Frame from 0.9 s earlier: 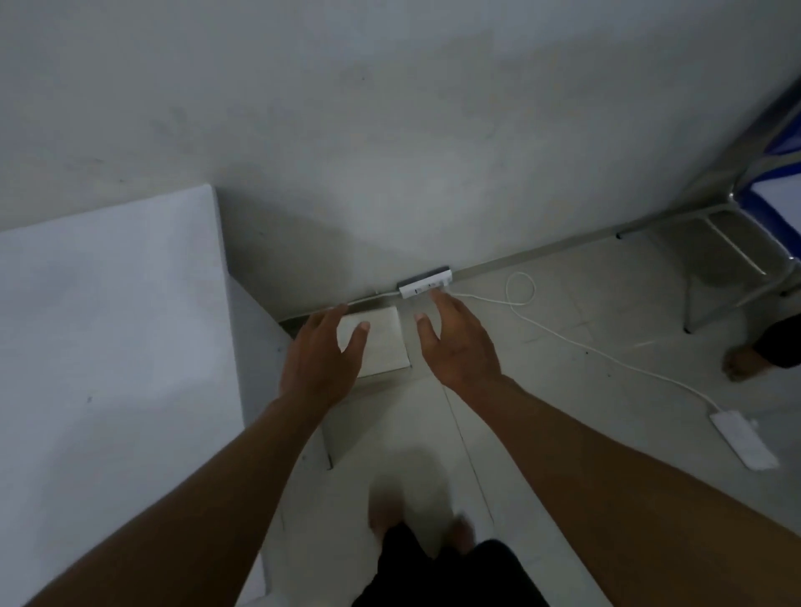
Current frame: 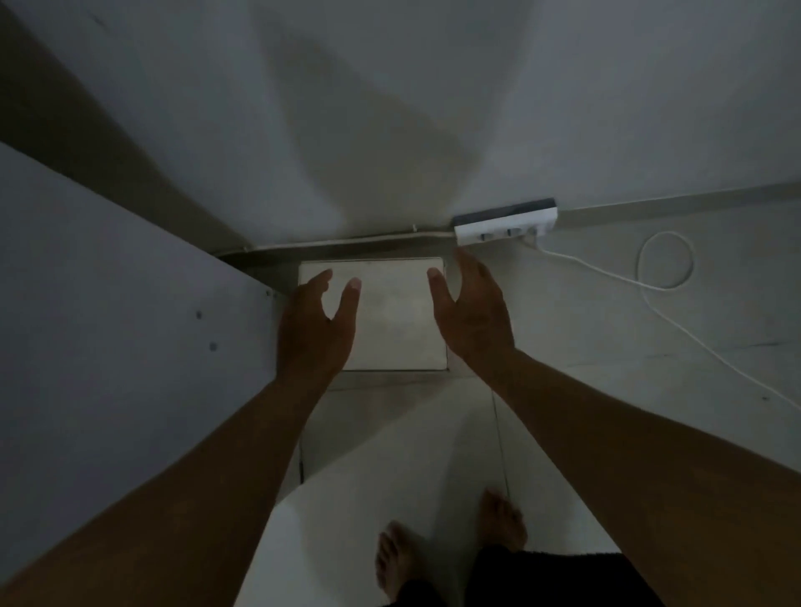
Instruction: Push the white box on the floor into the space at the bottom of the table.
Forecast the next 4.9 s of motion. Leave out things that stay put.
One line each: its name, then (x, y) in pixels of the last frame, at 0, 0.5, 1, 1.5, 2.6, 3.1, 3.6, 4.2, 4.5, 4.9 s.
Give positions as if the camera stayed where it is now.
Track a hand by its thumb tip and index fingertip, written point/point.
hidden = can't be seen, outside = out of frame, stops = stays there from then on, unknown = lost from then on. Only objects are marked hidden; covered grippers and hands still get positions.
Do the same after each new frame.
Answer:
white cardboard box: (378, 315) (375, 320) (376, 322) (402, 348) hidden hidden hidden hidden hidden hidden
left hand: (353, 280)/(332, 268) (339, 289)/(305, 273) (354, 285)/(294, 279) (380, 305)/(309, 291) unknown
right hand: (432, 272)/(458, 249) (404, 288)/(446, 264) (401, 287)/(444, 262) (441, 305)/(492, 277) unknown

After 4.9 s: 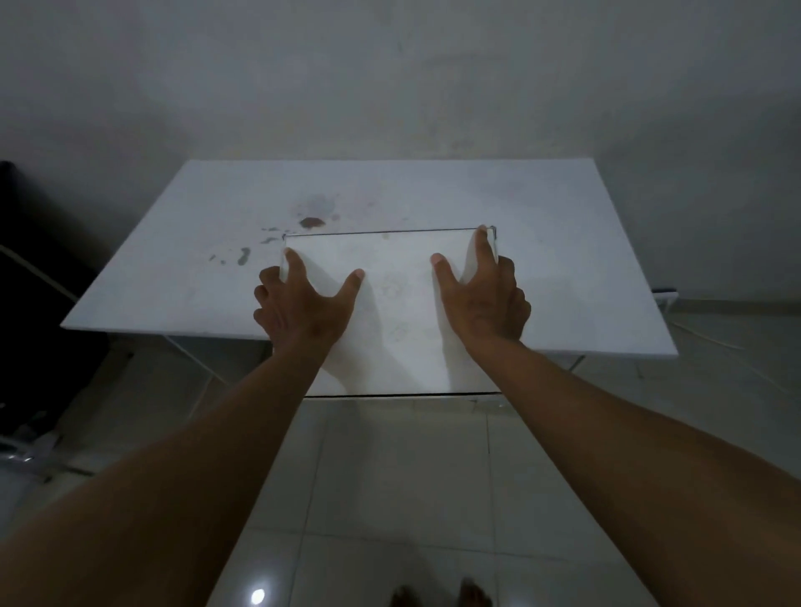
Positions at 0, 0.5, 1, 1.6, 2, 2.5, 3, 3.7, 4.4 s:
white cardboard box: (393, 312) (244, 388) (215, 454) (298, 450) (310, 450) (312, 445) (314, 443) (311, 428) (316, 419)
left hand: (358, 270)/(286, 248) (212, 350)/(149, 319) (199, 420)/(153, 397) (291, 428)/(259, 413) (301, 433)/(274, 422) (309, 471)/(302, 430) (298, 473)/(304, 434) (303, 438)/(283, 422) (311, 459)/(310, 422)
right hand: (443, 255)/(488, 226) (292, 335)/(344, 310) (259, 410)/(303, 387) (324, 427)/(350, 413) (330, 428)/(351, 415) (324, 423)/(336, 407) (326, 427)/(345, 410) (323, 432)/(355, 420) (326, 454)/(328, 432)

